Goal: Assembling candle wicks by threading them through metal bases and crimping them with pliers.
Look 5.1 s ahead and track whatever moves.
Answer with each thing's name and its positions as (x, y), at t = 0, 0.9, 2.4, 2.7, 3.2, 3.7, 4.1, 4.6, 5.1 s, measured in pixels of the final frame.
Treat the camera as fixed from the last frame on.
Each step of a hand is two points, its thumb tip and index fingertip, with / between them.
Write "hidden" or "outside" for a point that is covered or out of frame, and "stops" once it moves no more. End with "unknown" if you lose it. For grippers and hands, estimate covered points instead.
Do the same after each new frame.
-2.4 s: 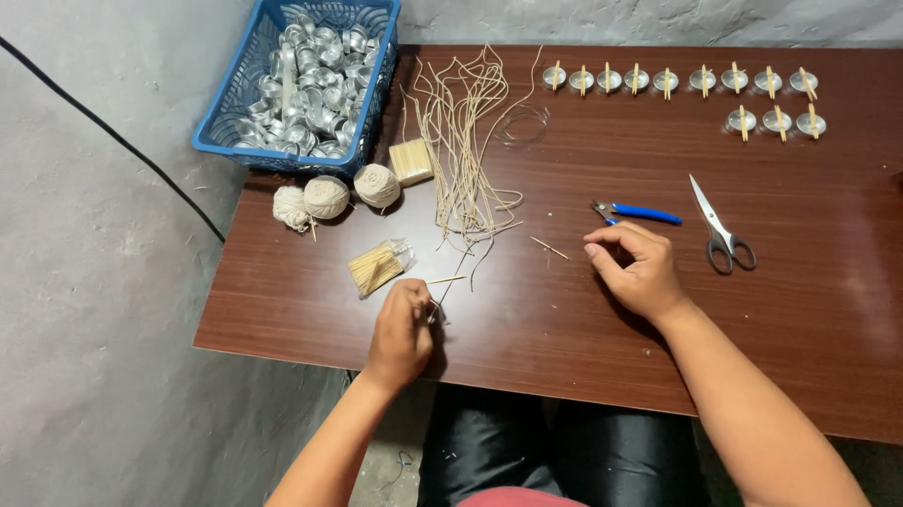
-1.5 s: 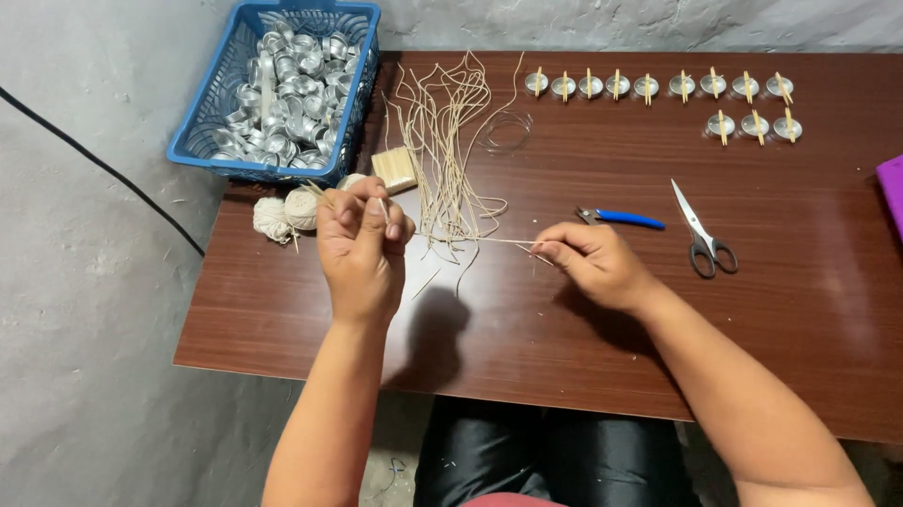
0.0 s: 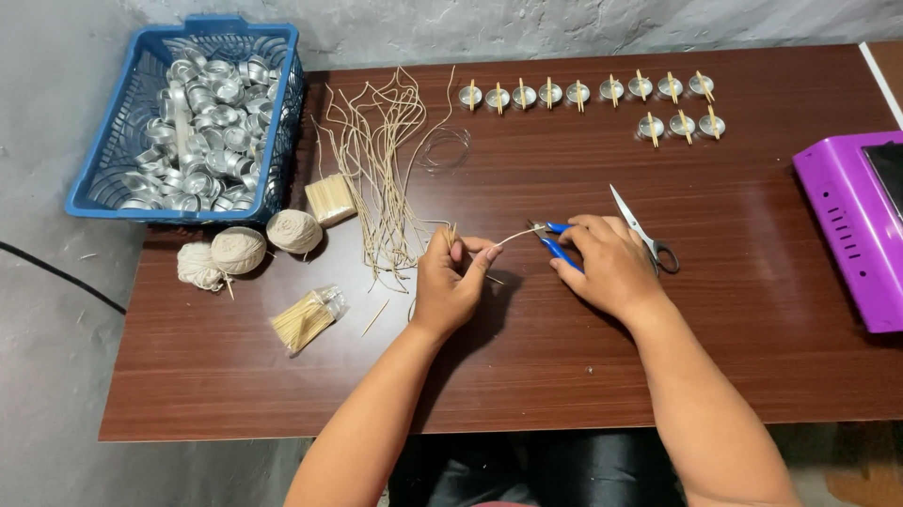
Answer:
blue-handled cutting pliers: (556, 238) (524, 257) (533, 255) (528, 258) (531, 260) (535, 261) (540, 261) (536, 259) (558, 246)
short wick piece: hidden hidden hidden hidden hidden hidden hidden (509, 227) (528, 214)
right hand: (558, 262)/(564, 241) (528, 269)/(534, 277) (533, 262)/(539, 276) (530, 263)/(535, 276) (533, 262)/(541, 276) (540, 260)/(540, 279) (537, 264)/(547, 267) (533, 266)/(547, 259) (555, 256)/(570, 252)

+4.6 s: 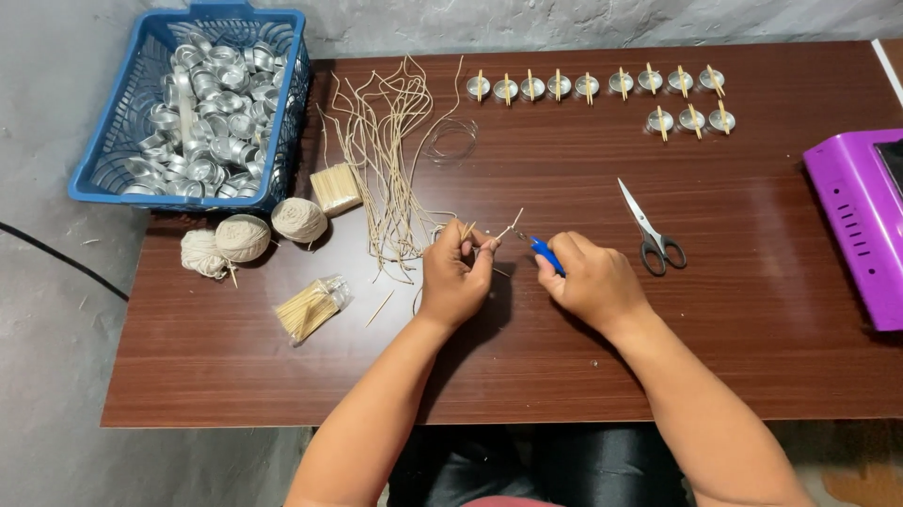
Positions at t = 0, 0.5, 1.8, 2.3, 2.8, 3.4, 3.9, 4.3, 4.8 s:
blue-handled cutting pliers: (543, 252) (566, 239) (600, 224) (618, 220) stops
long wick string: (454, 221) (456, 221) (464, 222) (496, 264) (484, 237) stops
short wick piece: (518, 218) (536, 206) (523, 229) (523, 229) (523, 229) (538, 237) (548, 236) (532, 251) (543, 249)
pair of wooden toothpicks: (467, 232) (462, 231) (436, 257) hidden hidden (458, 223) (489, 237) (521, 252) (532, 262)
left hand: (491, 242)/(471, 257) (490, 240)/(468, 257) (477, 230)/(449, 260) (467, 222)/(439, 236) (371, 196)/(355, 236) (452, 233)/(454, 251) (484, 247)/(498, 251) (519, 260)/(531, 271) (532, 273)/(544, 277)
right hand: (539, 259)/(554, 252) (561, 250)/(577, 246) (573, 231)/(592, 204) (521, 263)/(511, 258) (539, 247)/(535, 239) (542, 254)/(540, 250) (555, 242)/(537, 233) (537, 251)/(527, 247) (546, 244)/(542, 237)

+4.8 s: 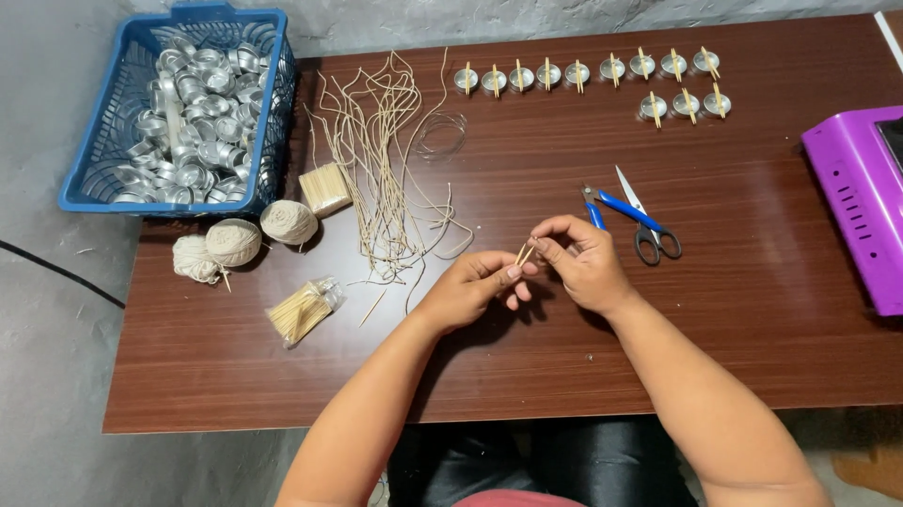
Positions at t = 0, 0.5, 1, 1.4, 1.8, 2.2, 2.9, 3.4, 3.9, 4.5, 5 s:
short wick piece: (532, 244) (520, 251) (515, 256) (515, 261) (517, 261) (520, 260) (522, 265) stops
left hand: (523, 268)/(536, 272) (513, 259)/(520, 277) (507, 258)/(509, 275) (508, 262)/(508, 281) (509, 264)/(510, 281) (514, 266)/(514, 286) (519, 267)/(525, 285) (521, 275)/(531, 279) (514, 271)/(518, 278) (521, 272)/(523, 269) (523, 272)/(521, 273)
right hand: (536, 238)/(532, 231) (520, 259)/(518, 242) (517, 261)/(513, 248) (511, 268)/(505, 257) (509, 267)/(505, 259) (509, 266)/(508, 264) (515, 271)/(515, 271) (521, 263)/(518, 260) (515, 269)/(514, 266) (523, 265)/(517, 263) (525, 263)/(517, 263)

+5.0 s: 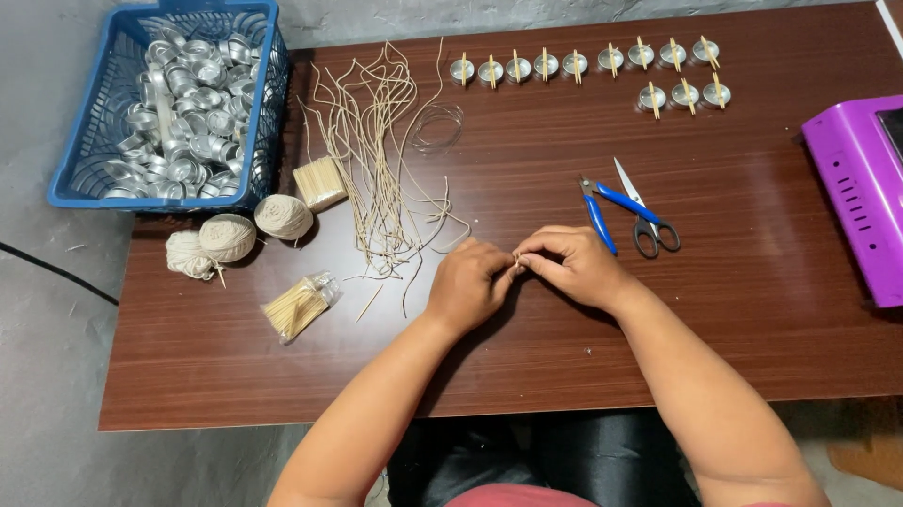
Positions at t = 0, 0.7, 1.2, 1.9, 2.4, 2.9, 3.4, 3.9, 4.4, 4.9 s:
short wick piece: (516, 262) (491, 230) (464, 221) (480, 244) hidden hidden hidden hidden hidden hidden
pair of wooden toothpicks: (516, 261) (487, 224) (455, 208) (473, 238) (476, 253) (476, 253) (467, 246) (455, 243) (462, 259) (481, 263)
single wooden toothpick: hidden (491, 261) (478, 263) (516, 233) (511, 258) (505, 254) (502, 247) (493, 233) (499, 230) (514, 247)
thin wire piece: hidden hidden hidden hidden hidden hidden hidden (499, 242) (509, 237) (528, 244)
left hand: (521, 266)/(518, 267) (493, 239)/(502, 239) (462, 212)/(472, 216) (493, 248)/(491, 240) (505, 237)/(509, 238) (496, 240)/(498, 249) (491, 234)/(498, 232) (473, 226)/(479, 220) (489, 237)/(487, 229) (504, 247)/(507, 243)
right hand: (522, 257)/(514, 257) (531, 235)/(524, 228) (494, 263)/(498, 260) (530, 238)/(517, 227) (519, 250)/(511, 247) (512, 257)/(510, 252) (509, 261)/(505, 264) (506, 257)/(511, 229) (519, 241)/(515, 247) (537, 229)/(535, 236)

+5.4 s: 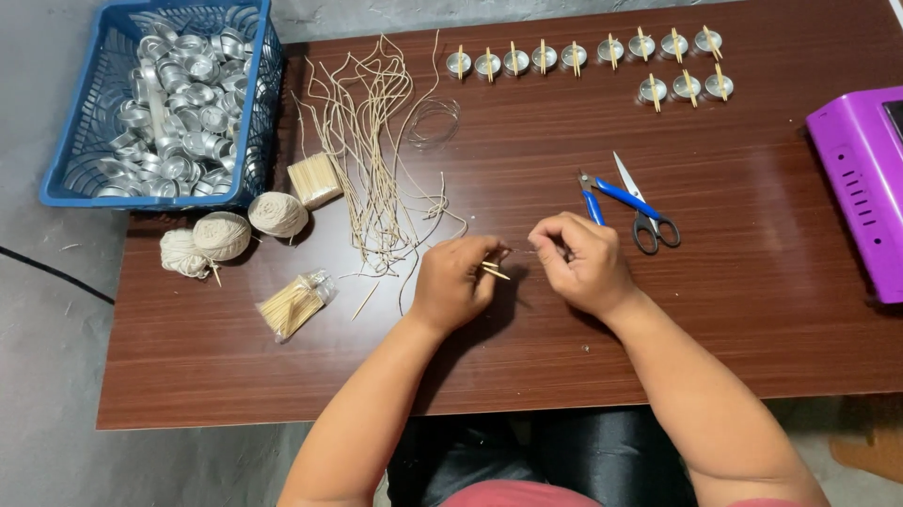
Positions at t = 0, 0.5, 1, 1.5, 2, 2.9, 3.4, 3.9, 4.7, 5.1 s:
pair of wooden toothpicks: (494, 269) (460, 255) (451, 251) (473, 270) (479, 262) (433, 248) (471, 266) (464, 261) (453, 253) (465, 264)
single wooden toothpick: (505, 251) (495, 232) (503, 241) (519, 263) (508, 256) (488, 244) (509, 263) (461, 210) (488, 227) (512, 251)
thin wire piece: (523, 249) (504, 253) (517, 248) (534, 244) (523, 245) (538, 241) (546, 239) hidden hidden hidden
left hand: (500, 255)/(505, 251) (484, 233)/(485, 228) (487, 236)/(489, 230) (509, 263)/(511, 255) (491, 248)/(494, 242) (474, 233)/(476, 229) (499, 257)/(502, 253) (444, 211)/(442, 206) (483, 231)/(483, 225) (501, 252)/(503, 247)
right hand: (533, 232)/(533, 241) (510, 261)/(515, 267) (532, 248)/(533, 252) (555, 225)/(561, 234) (548, 240)/(551, 245) (526, 266)/(530, 266) (574, 216)/(574, 229) (530, 275)/(532, 275) (509, 254)/(500, 256) (540, 222)/(536, 228)

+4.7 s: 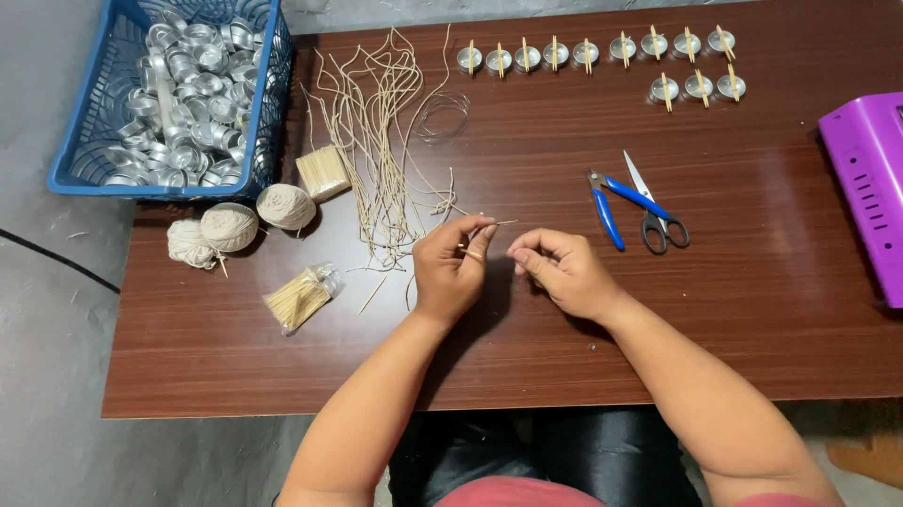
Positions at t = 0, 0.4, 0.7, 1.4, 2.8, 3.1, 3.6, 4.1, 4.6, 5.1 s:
pair of wooden toothpicks: (463, 248) (475, 260) (475, 257) (473, 250) hidden hidden hidden hidden (525, 250) (562, 225)
single wooden toothpick: (499, 223) (523, 247) (460, 201) (527, 267) stops
thin wire piece: hidden hidden hidden hidden (506, 238) (512, 235) (521, 230) (536, 233) (553, 252) (569, 270)
left hand: (493, 226)/(494, 221) (511, 249)/(514, 243) (443, 204)/(444, 200) (511, 245)/(515, 228) (471, 213)/(476, 213) (429, 196)/(436, 197) (489, 220)/(493, 220) (509, 237)/(512, 222) (524, 267)/(536, 274) (445, 213)/(450, 192)
right hand: (518, 250)/(509, 253) (551, 219)/(547, 225) (555, 224)/(546, 230) (532, 257)/(531, 261) (534, 236)/(527, 248) (564, 220)/(558, 231) (556, 220)/(533, 217) (592, 209)/(578, 209) (521, 255)/(513, 239) (582, 207)/(567, 204)

